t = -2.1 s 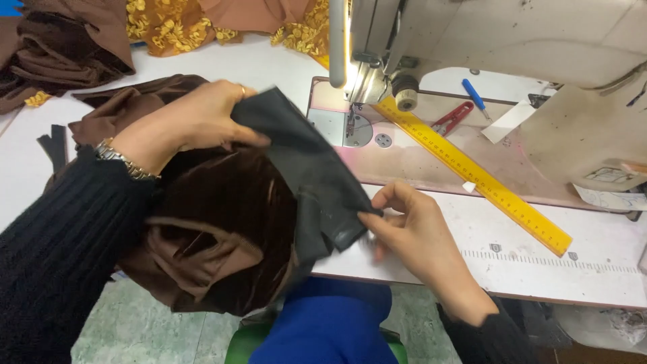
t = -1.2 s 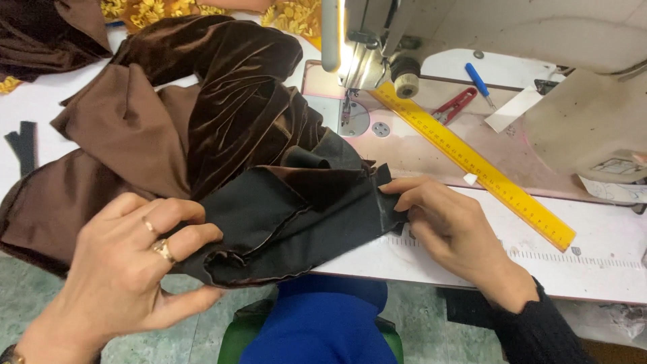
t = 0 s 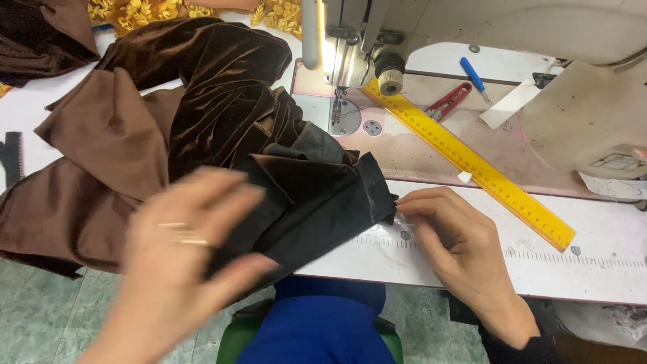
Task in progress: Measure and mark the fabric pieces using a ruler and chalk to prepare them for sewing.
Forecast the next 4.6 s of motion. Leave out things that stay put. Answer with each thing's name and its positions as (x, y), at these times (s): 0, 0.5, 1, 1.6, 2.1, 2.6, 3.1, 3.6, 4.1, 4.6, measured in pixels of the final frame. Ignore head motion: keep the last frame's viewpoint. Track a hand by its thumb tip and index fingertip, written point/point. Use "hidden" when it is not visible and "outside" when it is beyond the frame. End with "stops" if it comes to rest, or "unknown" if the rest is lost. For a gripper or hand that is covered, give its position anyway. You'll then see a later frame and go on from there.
brown velvet garment with black facing: (222, 152) (217, 157) (221, 156) (230, 155) (214, 128) (219, 150) (225, 153) (225, 155) (234, 156) (227, 154)
left hand: (260, 259)/(247, 193) (68, 255)/(58, 246) unknown
right hand: (418, 220)/(399, 214) (396, 198)/(383, 185) (384, 201)/(373, 188) (397, 200)/(386, 195) (348, 254)/(322, 248) (358, 189)/(349, 179) (378, 224)/(368, 219) (388, 238)/(379, 227) (363, 287)/(345, 251) (360, 264)/(351, 236)

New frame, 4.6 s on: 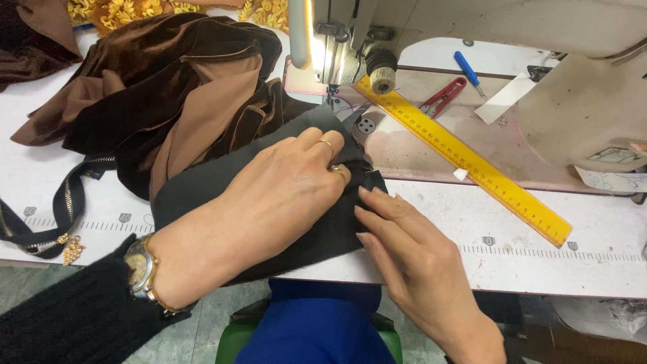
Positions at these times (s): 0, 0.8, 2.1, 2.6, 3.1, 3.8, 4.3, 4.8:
brown velvet garment with black facing: (227, 136) (228, 137) (226, 151) (238, 120) (232, 115) (210, 129) (209, 126) (203, 124)
left hand: (325, 182)/(324, 188) (330, 150)/(343, 143) (314, 247)/(306, 192) (236, 204)/(285, 177) (250, 201)/(278, 179) (310, 301)/(308, 224) (267, 228)/(270, 193) (290, 258)/(286, 199)
right hand: (363, 241)/(353, 215) (362, 243)/(359, 230) (317, 169)/(295, 159) (313, 181)/(297, 153) (316, 187)/(302, 152) (315, 186)/(289, 167) (309, 172)/(289, 153) (309, 170)/(290, 149)

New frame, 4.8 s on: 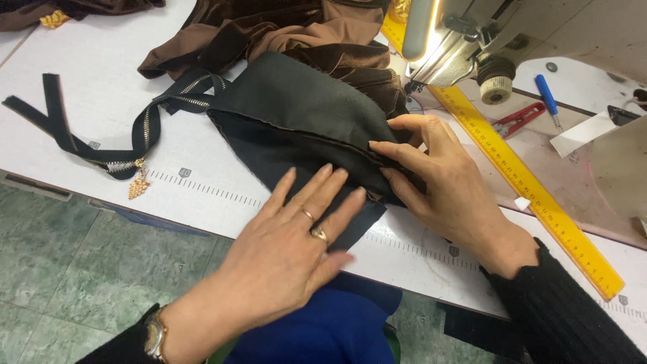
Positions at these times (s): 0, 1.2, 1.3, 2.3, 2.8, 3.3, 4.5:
yellow ruler: (505, 162) (524, 161) (536, 168) (158, 276) (155, 261) (154, 248) (232, 279)
small white tailor's chalk: (522, 203) (522, 203) (522, 203) (522, 203) (522, 203) (504, 195) (448, 206)
left hand: (349, 256)/(358, 195) (290, 265)/(295, 209) (285, 263)/(290, 209) (321, 301)/(278, 244) unknown
right hand: (387, 171)/(374, 145) (566, 207)/(570, 211) (597, 232)/(603, 231) (410, 285)/(427, 294) (358, 268)/(345, 256) (502, 197)/(509, 195) (449, 208)/(443, 196)

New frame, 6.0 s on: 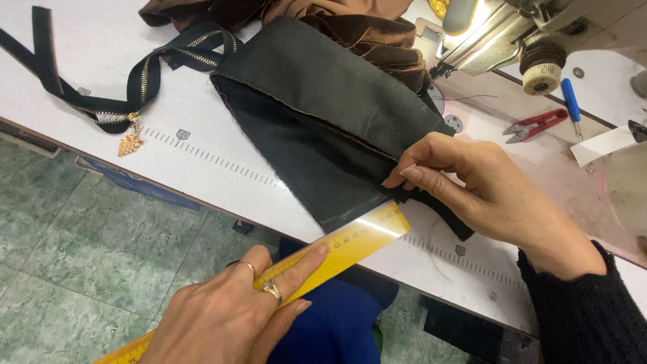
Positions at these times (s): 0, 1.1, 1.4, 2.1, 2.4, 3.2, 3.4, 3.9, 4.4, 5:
yellow ruler: (268, 283) (260, 282) (260, 279) (260, 280) (261, 279) (264, 278) (261, 290) (258, 266) (228, 2) outside
left hand: (303, 304)/(322, 239) (301, 302)/(321, 239) (301, 300)/(323, 236) (301, 301)/(322, 236) (300, 303)/(322, 237) (303, 302)/(324, 236) (298, 314)/(322, 246) (274, 291)/(290, 216) (272, 22)/outside outside
right hand: (407, 174)/(396, 178) (408, 174)/(397, 180) (408, 175)/(397, 180) (408, 175)/(396, 181) (407, 176)/(396, 180) (410, 174)/(398, 179) (413, 174)/(404, 178) (441, 200)/(423, 201) (494, 168)/(480, 159) (470, 174)/(445, 177)

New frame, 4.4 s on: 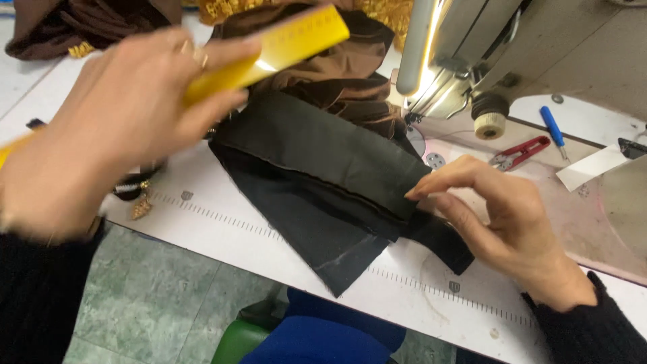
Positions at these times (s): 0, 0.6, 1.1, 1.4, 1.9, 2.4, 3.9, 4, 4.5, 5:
brown velvet garment with black facing: (313, 126) (313, 126) (313, 126) (308, 131) (309, 129) (312, 126) (322, 120) (323, 120) (331, 115) (331, 115)
yellow ruler: (197, 89) (185, 87) (253, 69) stops
left hand: (238, 96)/(258, 39) (326, 57)/(324, 56) (407, 250)/(366, 234) (386, 234)/(369, 236) (372, 235)/(364, 232) (375, 232)/(372, 234) (383, 243)/(386, 229) (383, 244)/(385, 230) (382, 243)/(383, 216) (363, 228)/(371, 206)
right hand: (432, 199)/(420, 191) (416, 205)/(398, 208) (412, 204)/(398, 207) (414, 204)/(400, 209) (410, 202)/(395, 206) (414, 200)/(398, 205) (415, 204)/(401, 209) (415, 204)/(401, 209) (412, 207)/(408, 200) (414, 197)/(405, 190)

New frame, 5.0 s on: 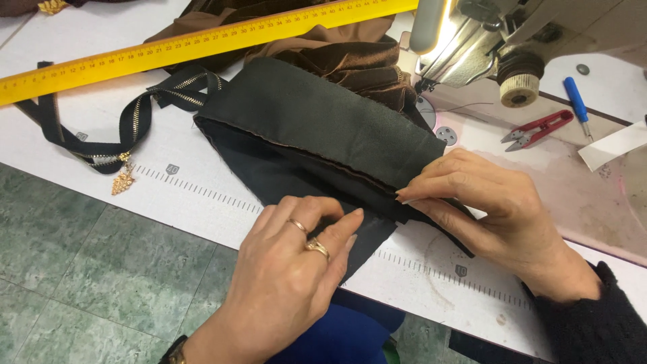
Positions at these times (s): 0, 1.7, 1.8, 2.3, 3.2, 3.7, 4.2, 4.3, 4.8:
yellow ruler: (202, 47) outside (87, 89) outside outside outside outside outside outside
left hand: (351, 238)/(361, 214) (114, 66)/outside (116, 145)/(98, 43) (257, 344)/(258, 270) (260, 332)/(273, 270) (270, 336)/(279, 274) (264, 325)/(277, 266) (264, 324)/(277, 266) (267, 319)/(278, 264)
right hand: (412, 204)/(402, 196) (455, 170)/(441, 166) (474, 156)/(463, 149) (351, 255)/(341, 244) (326, 209)/(311, 215) (324, 208)/(311, 216) (323, 203)/(314, 210) stops

